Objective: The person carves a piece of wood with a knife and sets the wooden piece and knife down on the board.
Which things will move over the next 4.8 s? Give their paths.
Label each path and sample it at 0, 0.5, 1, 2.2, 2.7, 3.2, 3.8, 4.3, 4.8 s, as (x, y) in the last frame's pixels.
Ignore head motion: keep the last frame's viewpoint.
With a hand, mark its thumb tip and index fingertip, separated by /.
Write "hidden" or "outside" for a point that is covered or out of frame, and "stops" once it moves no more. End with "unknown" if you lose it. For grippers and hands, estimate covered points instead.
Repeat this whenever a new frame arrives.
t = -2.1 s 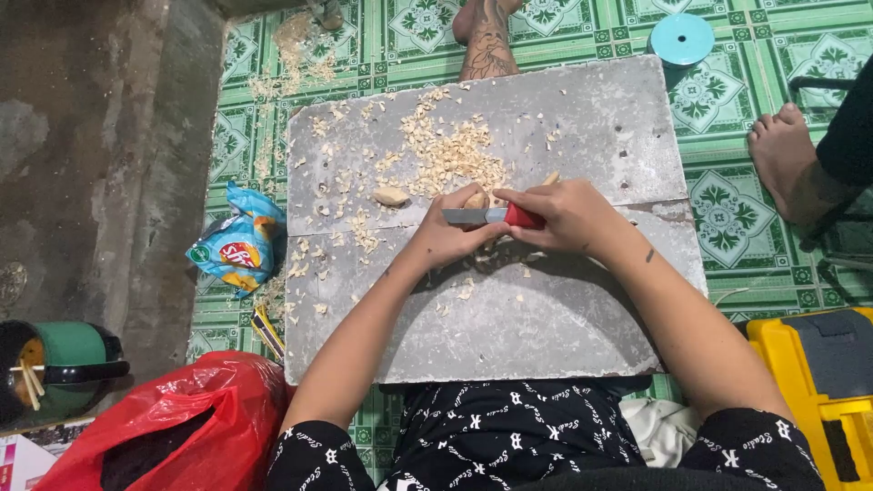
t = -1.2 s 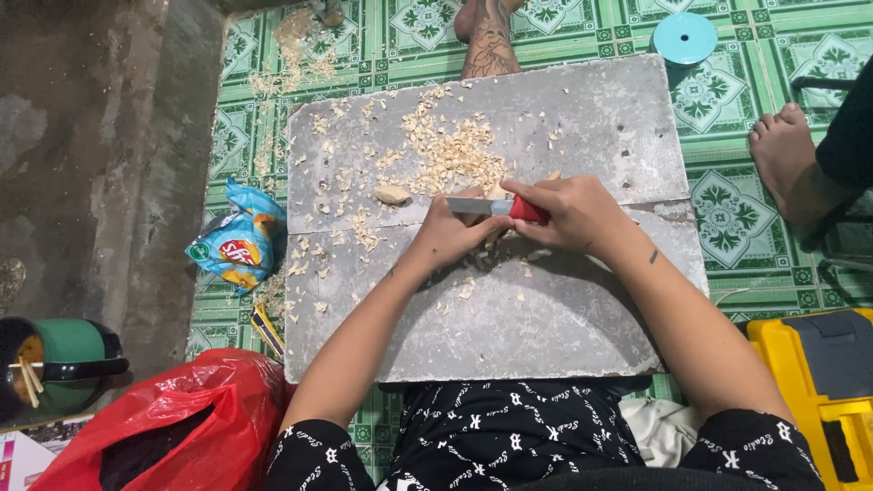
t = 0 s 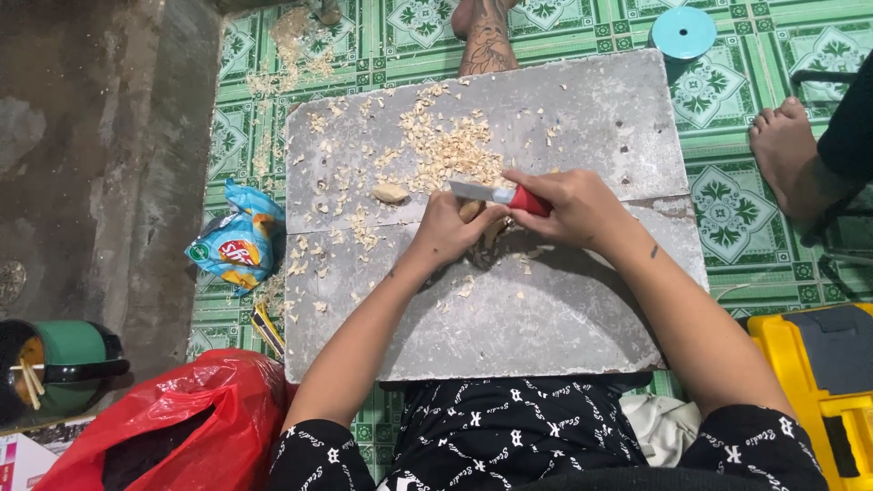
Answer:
red-handled knife: (502, 195) (498, 214) (499, 209) (500, 206) (497, 215) (500, 199) (495, 215) (494, 209) (493, 202)
small carved wood piece: (469, 209) (478, 203) (472, 202) (473, 209) (475, 203) (464, 208) (475, 203) (471, 197) (464, 192)
left hand: (504, 212)/(470, 227) (511, 224)/(492, 215) (512, 222)/(481, 220) (504, 222)/(498, 210) (514, 227)/(487, 222) (508, 211)/(472, 221) (512, 224)/(486, 217) (505, 220)/(475, 214) (510, 210)/(467, 206)
right hand: (517, 214)/(503, 175) (513, 228)/(497, 194) (512, 225)/(496, 185) (508, 224)/(499, 189) (510, 231)/(496, 196) (513, 218)/(505, 180) (510, 231)/(492, 193) (508, 225)/(496, 187) (509, 221)/(499, 181)

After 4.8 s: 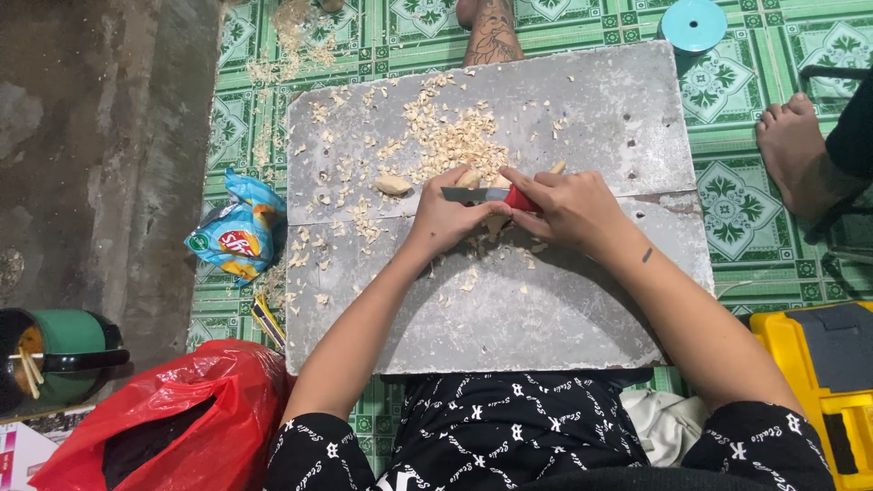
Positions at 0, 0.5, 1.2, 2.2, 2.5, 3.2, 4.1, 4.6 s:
red-handled knife: (496, 195) (498, 189) (498, 201) (499, 196) (497, 208) (496, 199) (500, 184) (508, 175)
left hand: (514, 203)/(470, 199) (515, 198)/(476, 198) (510, 209)/(485, 204) (510, 204)/(475, 201) (511, 219)/(488, 207) (513, 211)/(483, 206) (517, 201)/(475, 199) (503, 206)/(473, 206)

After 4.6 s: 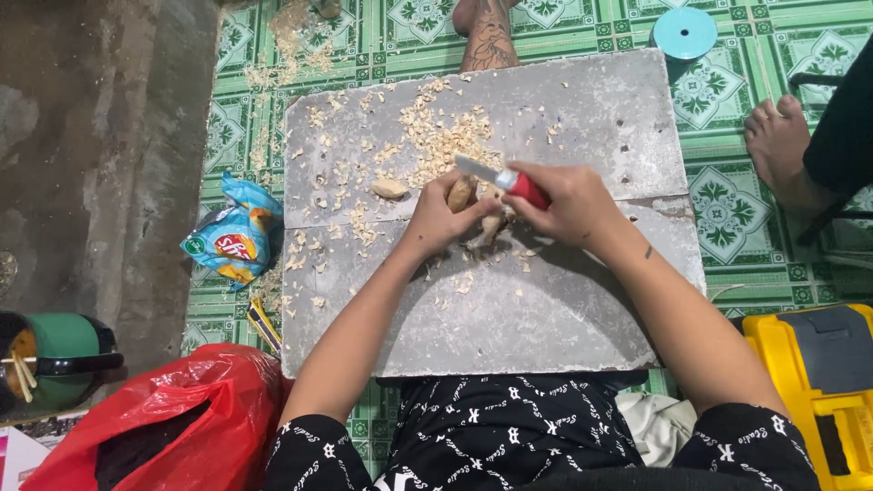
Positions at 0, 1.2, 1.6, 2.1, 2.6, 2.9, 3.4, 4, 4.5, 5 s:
red-handled knife: (505, 179) (499, 190) (495, 200) (494, 204) (500, 190) (511, 172) (496, 202) (493, 208) (501, 190) (494, 209)
left hand: (500, 209)/(470, 209) (506, 201)/(459, 217) (508, 210)/(470, 213) (506, 218)/(472, 219) (506, 198)/(462, 211) (489, 200)/(483, 203) (504, 221)/(497, 209) (505, 221)/(474, 222) (504, 203)/(458, 217) (506, 222)/(482, 221)
right hand: (510, 204)/(506, 171) (509, 212)/(504, 176) (506, 218)/(499, 182) (510, 220)/(498, 184) (509, 210)/(505, 171) (518, 194)/(515, 160) (506, 220)/(502, 188) (507, 225)/(498, 192) (512, 211)/(505, 175) (507, 225)/(495, 192)

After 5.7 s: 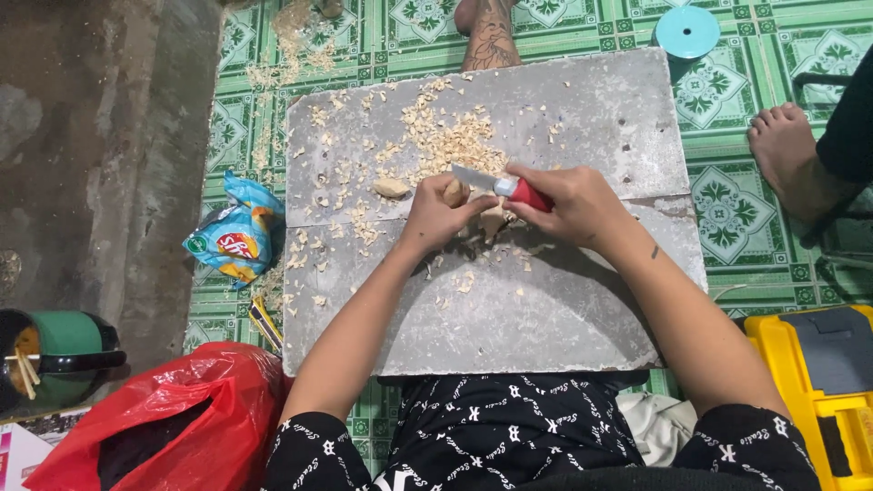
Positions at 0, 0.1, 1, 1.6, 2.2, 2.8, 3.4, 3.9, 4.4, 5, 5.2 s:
red-handled knife: (505, 187) (500, 196) (491, 212) (501, 189) (494, 209) (496, 199) (494, 195) (494, 191) (504, 180) (497, 201) (499, 196)
small carved wood piece: (456, 194) (459, 200) (472, 201) (458, 196) (477, 196) (475, 190) (468, 187) (463, 182) (447, 180) (472, 190) (467, 185)
left hand: (506, 200)/(465, 212) (510, 206)/(471, 212) (509, 223)/(480, 219) (513, 207)/(470, 209) (508, 218)/(484, 212) (511, 211)/(481, 208) (506, 204)/(475, 209) (504, 192)/(473, 199) (504, 192)/(462, 191) (511, 213)/(476, 211) (510, 206)/(472, 208)
right hand: (514, 207)/(505, 169) (510, 215)/(502, 180) (507, 229)/(492, 191) (512, 210)/(506, 173) (509, 224)/(496, 191) (512, 217)/(501, 178) (510, 215)/(501, 178) (508, 211)/(505, 173) (515, 202)/(510, 165) (510, 218)/(498, 182) (513, 216)/(504, 179)

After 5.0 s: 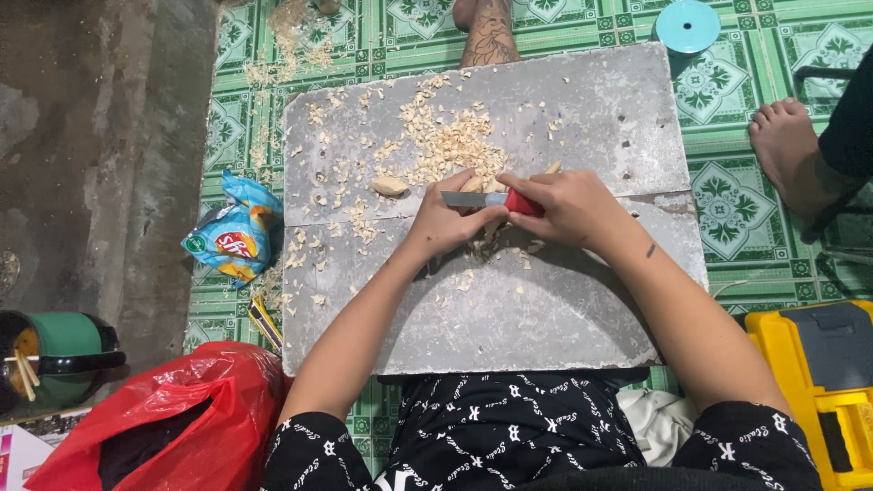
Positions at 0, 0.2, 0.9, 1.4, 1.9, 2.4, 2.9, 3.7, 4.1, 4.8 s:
red-handled knife: (496, 199) (498, 194) (497, 200) (498, 196) (504, 183) (492, 202) (494, 199) (491, 210) (492, 204) (498, 192)
left hand: (510, 211)/(475, 209) (509, 204)/(471, 206) (509, 208)/(473, 204) (511, 207)/(476, 209) (513, 193)/(474, 198) (510, 212)/(490, 204) (508, 206)/(475, 212) (509, 220)/(487, 212) (508, 213)/(478, 213) (511, 208)/(471, 212)
right hand: (510, 216)/(497, 180) (512, 214)/(503, 177) (510, 215)/(497, 181) (512, 214)/(501, 178) (516, 205)/(509, 166) (508, 220)/(495, 186) (513, 217)/(497, 176) (508, 227)/(492, 192) (505, 223)/(492, 184) (511, 214)/(502, 178)

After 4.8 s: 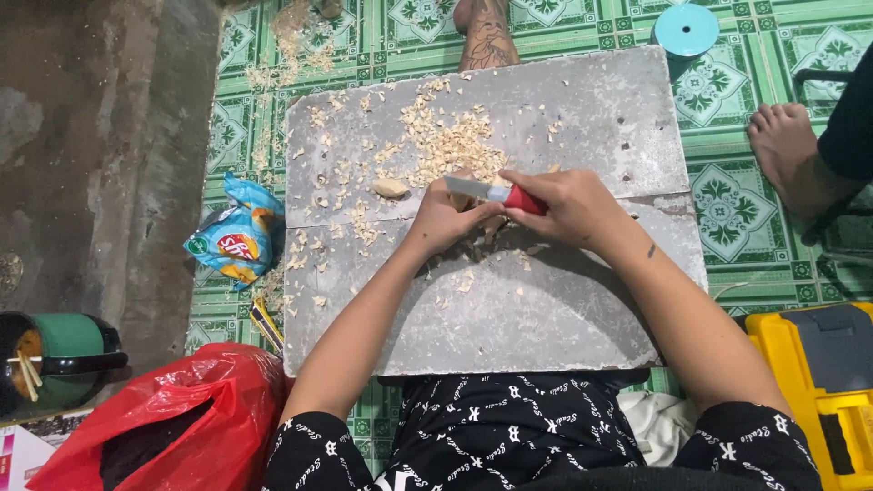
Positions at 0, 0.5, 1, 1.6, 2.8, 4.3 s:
red-handled knife: (498, 194) (493, 208) (498, 189) (509, 175) (513, 171) (496, 208)
left hand: (511, 209)/(471, 213) (512, 218)/(482, 219) (512, 200)/(468, 211) (497, 198)/(490, 214) (462, 171)/(470, 163) (512, 221)/(488, 219)
right hand: (511, 215)/(502, 179) (511, 226)/(494, 190) (511, 213)/(501, 177) (517, 196)/(513, 161) (519, 192)/(518, 160) (507, 222)/(495, 187)

